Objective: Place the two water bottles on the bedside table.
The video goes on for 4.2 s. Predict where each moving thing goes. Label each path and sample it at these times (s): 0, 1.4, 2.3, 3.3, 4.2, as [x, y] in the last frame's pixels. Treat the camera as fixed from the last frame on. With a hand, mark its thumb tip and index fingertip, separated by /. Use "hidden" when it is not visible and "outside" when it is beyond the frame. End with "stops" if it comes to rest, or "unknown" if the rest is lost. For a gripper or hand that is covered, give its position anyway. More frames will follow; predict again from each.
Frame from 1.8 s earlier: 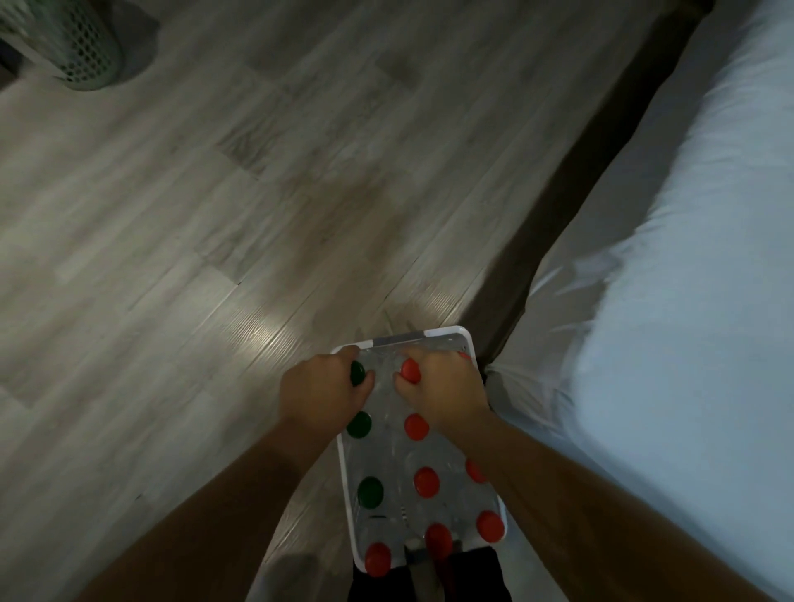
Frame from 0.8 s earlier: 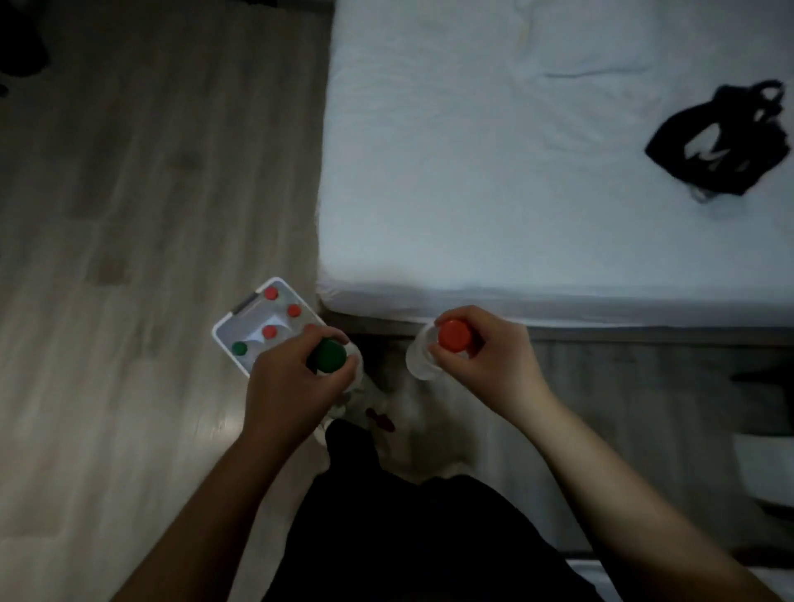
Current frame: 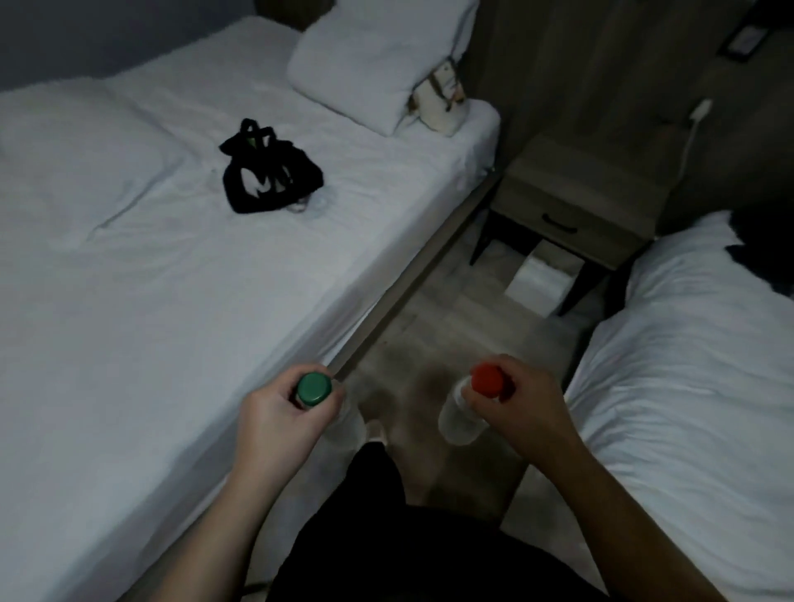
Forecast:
clear water bottle with green cap: [330, 407] [542, 103] [585, 75] [580, 73] [583, 86]
clear water bottle with red cap: [469, 403] [621, 143] [617, 94] [599, 89] [605, 99]
left hand: [343, 393]/[334, 384] [535, 127]/[534, 116] [583, 93]/[576, 94] [576, 92]/[573, 92] [560, 130]/[537, 130]
right hand: [462, 394]/[468, 380] [612, 157]/[626, 145] [607, 99]/[612, 106] [592, 99]/[595, 104] [592, 142]/[586, 139]

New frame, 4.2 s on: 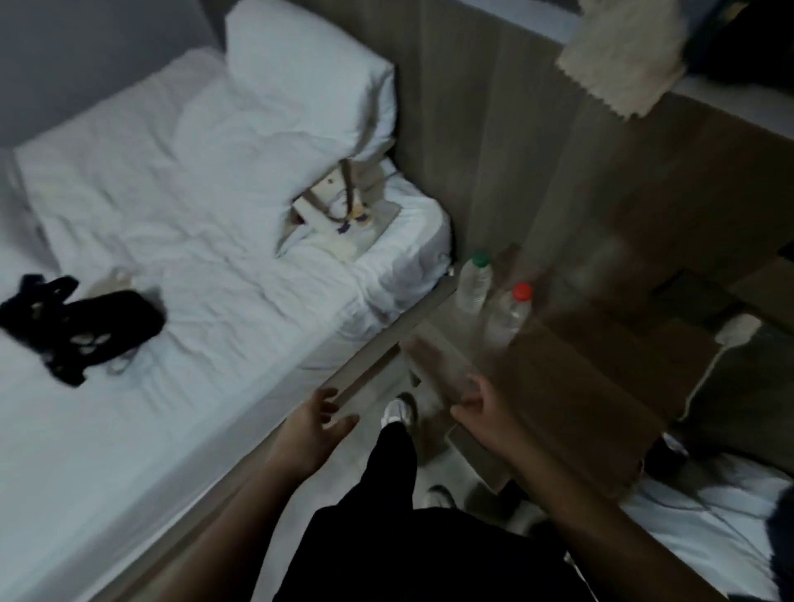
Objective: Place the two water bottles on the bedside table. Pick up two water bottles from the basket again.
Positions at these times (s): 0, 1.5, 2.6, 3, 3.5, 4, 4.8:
left hand: [357, 417]/[338, 392] outside outside outside outside outside outside
right hand: [452, 409]/[463, 380] outside outside outside outside outside outside

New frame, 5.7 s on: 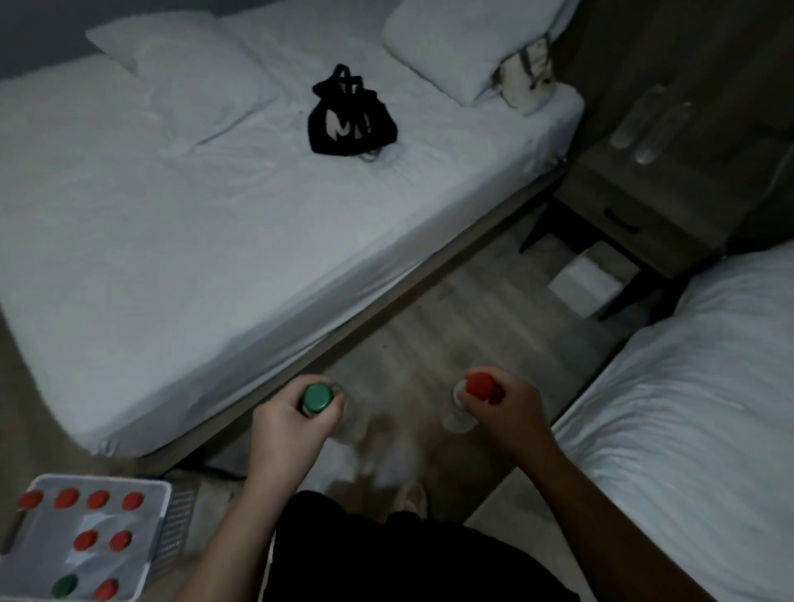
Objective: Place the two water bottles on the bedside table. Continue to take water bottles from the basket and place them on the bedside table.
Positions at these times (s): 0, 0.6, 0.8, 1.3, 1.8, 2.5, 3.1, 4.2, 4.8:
clear water bottle with green cap: [330, 408] [423, 290] [441, 246] [483, 167] [548, 145] [630, 105] [643, 96] [640, 108] [634, 117]
clear water bottle with red cap: [466, 402] [546, 355] [547, 312] [568, 216] [619, 185] [678, 129] [665, 122] [666, 130] [665, 134]
left hand: [342, 400]/[335, 392] [438, 288]/[440, 274] [453, 236]/[454, 226] [493, 155]/[496, 145] [564, 132]/[567, 123] [651, 84]/[649, 79] [667, 75]/[661, 81] [666, 84]/[662, 88] [641, 111]/[631, 105]
right hand: [457, 396]/[463, 380] [550, 338]/[558, 323] [550, 291]/[561, 286] [579, 200]/[589, 190] [632, 162]/[640, 159] [692, 104]/[698, 98] [676, 94]/[685, 102] [678, 99]/[689, 106] [691, 120]/[696, 121]

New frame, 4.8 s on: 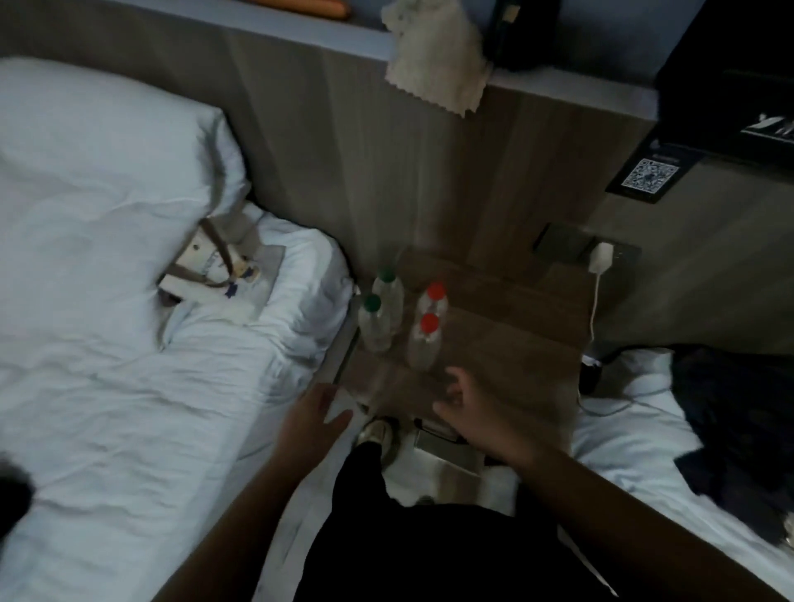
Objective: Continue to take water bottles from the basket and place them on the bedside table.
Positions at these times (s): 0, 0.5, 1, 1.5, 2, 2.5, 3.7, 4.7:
left hand: [350, 415]/[336, 392] [298, 567]/[269, 537] outside outside unknown
right hand: [432, 404]/[446, 370] [398, 484]/[387, 427] outside outside outside unknown

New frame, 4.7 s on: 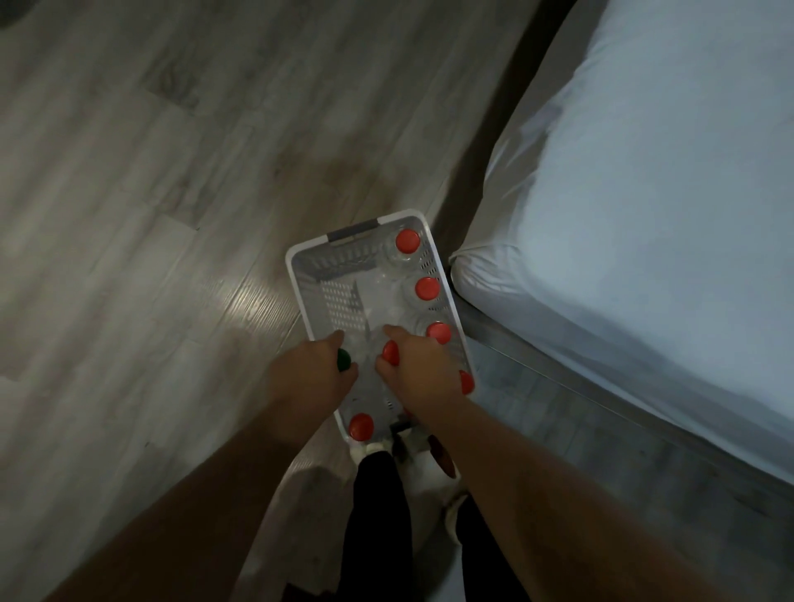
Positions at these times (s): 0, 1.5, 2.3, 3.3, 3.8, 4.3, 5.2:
clear water bottle with green cap: [344, 360] hidden hidden outside outside outside outside
clear water bottle with red cap: [388, 354] hidden hidden outside outside outside outside

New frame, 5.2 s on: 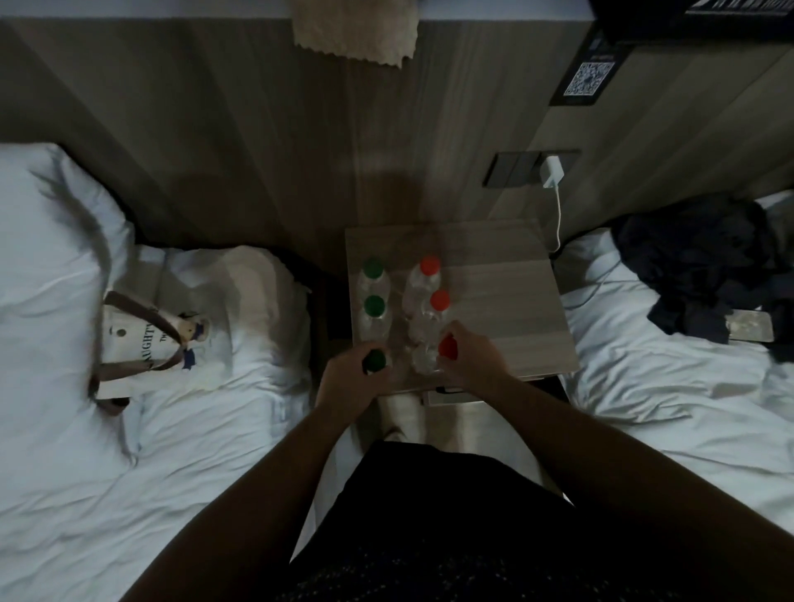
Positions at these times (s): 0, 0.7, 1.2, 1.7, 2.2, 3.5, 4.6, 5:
left hand: [391, 368]/[384, 348] [399, 365]/[374, 338] [425, 490]/[386, 469] outside outside unknown
right hand: [436, 358]/[443, 337] [431, 351]/[443, 327] [503, 429]/[480, 372] [568, 567]/[520, 514] outside outside outside outside

